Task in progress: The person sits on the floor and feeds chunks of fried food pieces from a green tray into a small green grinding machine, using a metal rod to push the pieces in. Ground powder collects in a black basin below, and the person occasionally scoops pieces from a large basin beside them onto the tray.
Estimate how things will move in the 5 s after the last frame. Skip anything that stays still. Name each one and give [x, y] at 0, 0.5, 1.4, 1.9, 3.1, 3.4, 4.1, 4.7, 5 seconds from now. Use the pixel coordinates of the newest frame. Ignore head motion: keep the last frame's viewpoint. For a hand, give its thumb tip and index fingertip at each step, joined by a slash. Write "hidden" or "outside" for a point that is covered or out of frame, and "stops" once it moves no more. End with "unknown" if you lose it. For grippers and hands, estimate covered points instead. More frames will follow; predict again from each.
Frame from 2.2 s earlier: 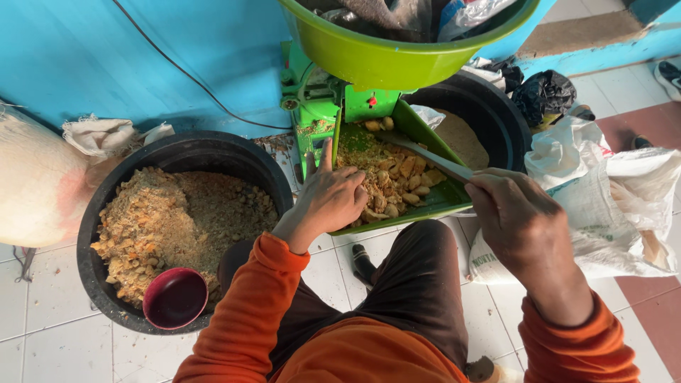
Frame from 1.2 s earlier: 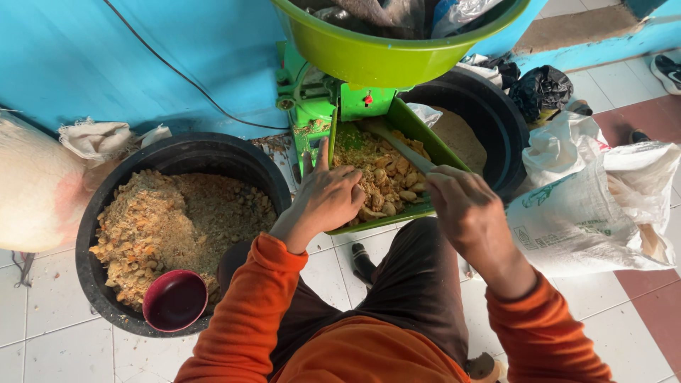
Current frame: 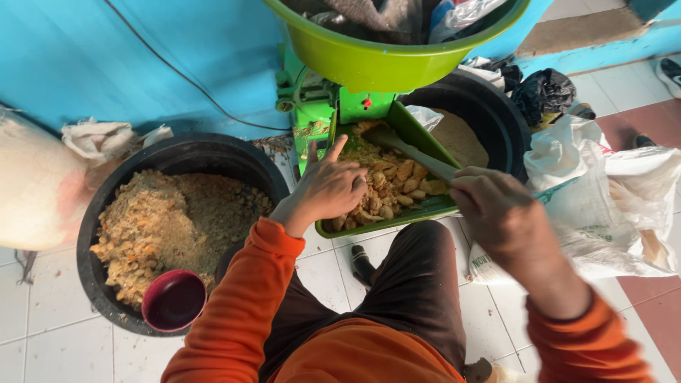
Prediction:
long flat spatula: [421, 159] [407, 155] [410, 157] [417, 163] [396, 157] [418, 160] [407, 151] [417, 157] [459, 172]
right hand: [453, 192]/[459, 186] [434, 190]/[438, 184] [436, 188]/[439, 180] [441, 194]/[444, 187] [426, 192]/[429, 183] [451, 196]/[452, 186] [433, 186]/[435, 177] [457, 193]/[461, 185] [518, 199]/[525, 189]

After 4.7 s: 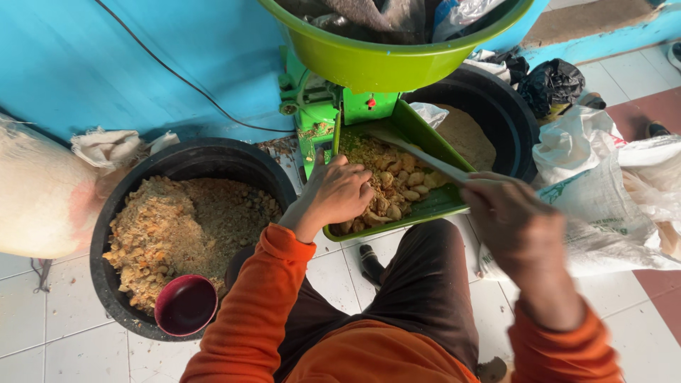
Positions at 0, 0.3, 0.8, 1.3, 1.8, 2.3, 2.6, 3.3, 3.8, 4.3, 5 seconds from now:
long flat spatula: [426, 157] [469, 173] [431, 156] [425, 151] [426, 163] [404, 156] [449, 158] [458, 166] [425, 151] [400, 156] [412, 154]
left hand: [365, 186]/[359, 186] [364, 187]/[362, 185] [366, 187]/[364, 183] [366, 187]/[361, 183] [364, 186]/[361, 185] [365, 187]/[363, 181] [364, 185]/[361, 179] [387, 191]/[385, 182] [385, 194]/[382, 189] [383, 191]/[378, 190] [384, 194]/[385, 183]
right hand: [468, 193]/[472, 185] [532, 199]/[540, 189] [464, 186]/[469, 181] [457, 180]/[461, 175] [460, 188]/[466, 178] [421, 189]/[423, 180] [493, 186]/[501, 181] [503, 198]/[510, 189] [449, 181]/[453, 173] [421, 194]/[423, 183] [430, 187]/[434, 179]

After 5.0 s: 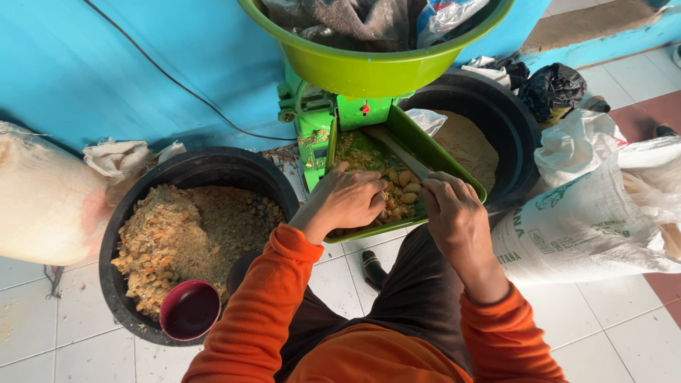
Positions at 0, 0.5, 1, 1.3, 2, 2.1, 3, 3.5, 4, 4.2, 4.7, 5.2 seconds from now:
long flat spatula: [405, 157] [395, 165] [492, 177] [496, 204] [407, 153] [405, 151] [469, 185] [405, 154] [462, 184] [445, 188] [403, 159] [443, 163]
left hand: [380, 198]/[382, 187] [378, 198]/[381, 189] [379, 199]/[378, 195] [387, 186]/[389, 174] [383, 189]/[374, 191] [383, 188]/[374, 189] [381, 184]/[373, 190] [380, 185]/[370, 189] [374, 181]/[363, 183] [376, 185]/[365, 183] [376, 188]/[366, 184] [382, 178]/[377, 171]
right hand: [423, 189]/[427, 181] [425, 199]/[428, 190] [566, 224]/[571, 211] [559, 238]/[566, 223] [429, 180]/[432, 175] [425, 179]/[427, 172] [530, 221]/[534, 208] [424, 184]/[427, 177] [529, 233]/[533, 220] [490, 218]/[493, 202] [427, 192]/[430, 183] [494, 202]/[498, 193]

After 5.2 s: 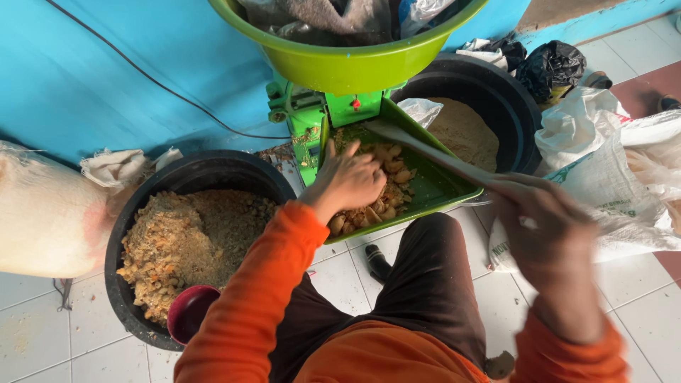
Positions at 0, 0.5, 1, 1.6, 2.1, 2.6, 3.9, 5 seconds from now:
long flat spatula: [438, 156] [426, 160] [406, 148] [382, 158] [492, 191] [420, 158] [453, 167] [418, 158]
pile of fried food pieces: [386, 185] [380, 186] [375, 184] [375, 184] [370, 186] [372, 184] [377, 179] [377, 179]
left hand: [379, 173]/[374, 166] [362, 187]/[354, 176] [360, 187]/[351, 181] [358, 193]/[351, 186] [347, 210]/[347, 198] [358, 175]/[351, 172] [360, 193]/[362, 189] [360, 193]/[356, 182]
right hand: [493, 193]/[496, 184] [468, 198]/[471, 186] [440, 175]/[441, 167] [403, 197]/[406, 188] [565, 231]/[571, 211] [457, 196]/[458, 186] [523, 209]/[530, 199] [459, 189]/[461, 178]

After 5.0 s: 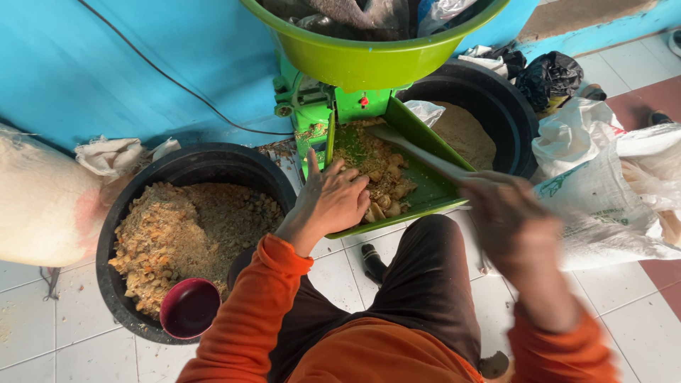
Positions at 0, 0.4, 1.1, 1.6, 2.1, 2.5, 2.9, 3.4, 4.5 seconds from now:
long flat spatula: [428, 159] [422, 164] [415, 164] [424, 155] [449, 170] [421, 157] [408, 153] [442, 158] [404, 157]
left hand: [365, 192]/[360, 181] [371, 192]/[369, 176] [363, 187]/[353, 184] [363, 188]/[355, 179] [372, 182]/[360, 184] [367, 182]/[358, 180] [365, 182]/[356, 180] [375, 172]/[381, 147] [359, 183]/[360, 173]
right hand: [468, 191]/[470, 180] [457, 196]/[459, 186] [449, 197]/[453, 190] [472, 185]/[473, 181] [493, 212]/[499, 200] [448, 189]/[450, 181] [431, 186]/[434, 179] [494, 194]/[497, 183] [434, 186]/[436, 180]

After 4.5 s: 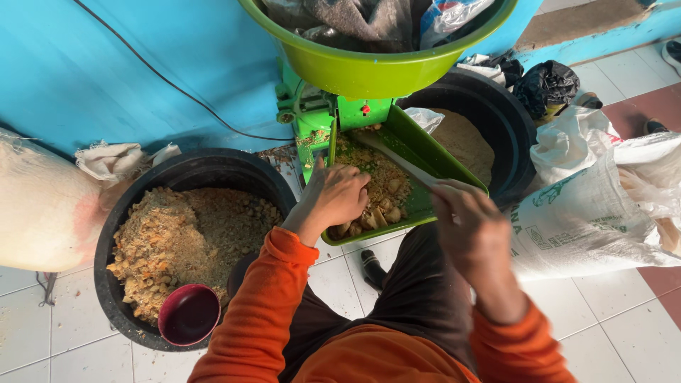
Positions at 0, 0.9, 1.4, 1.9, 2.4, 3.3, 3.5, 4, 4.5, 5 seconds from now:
long flat spatula: [406, 166] [416, 161] [411, 160] [415, 160] [417, 163] [407, 153] [405, 153] [421, 164] [431, 165] [426, 168]
right hand: [437, 195]/[439, 189] [444, 194]/[449, 187] [446, 196]/[450, 191] [448, 189]/[453, 184] [458, 189]/[463, 186] [431, 182]/[436, 178] [425, 180]/[428, 175] [463, 197]/[469, 190] [477, 196]/[484, 189] [460, 205]/[462, 198]

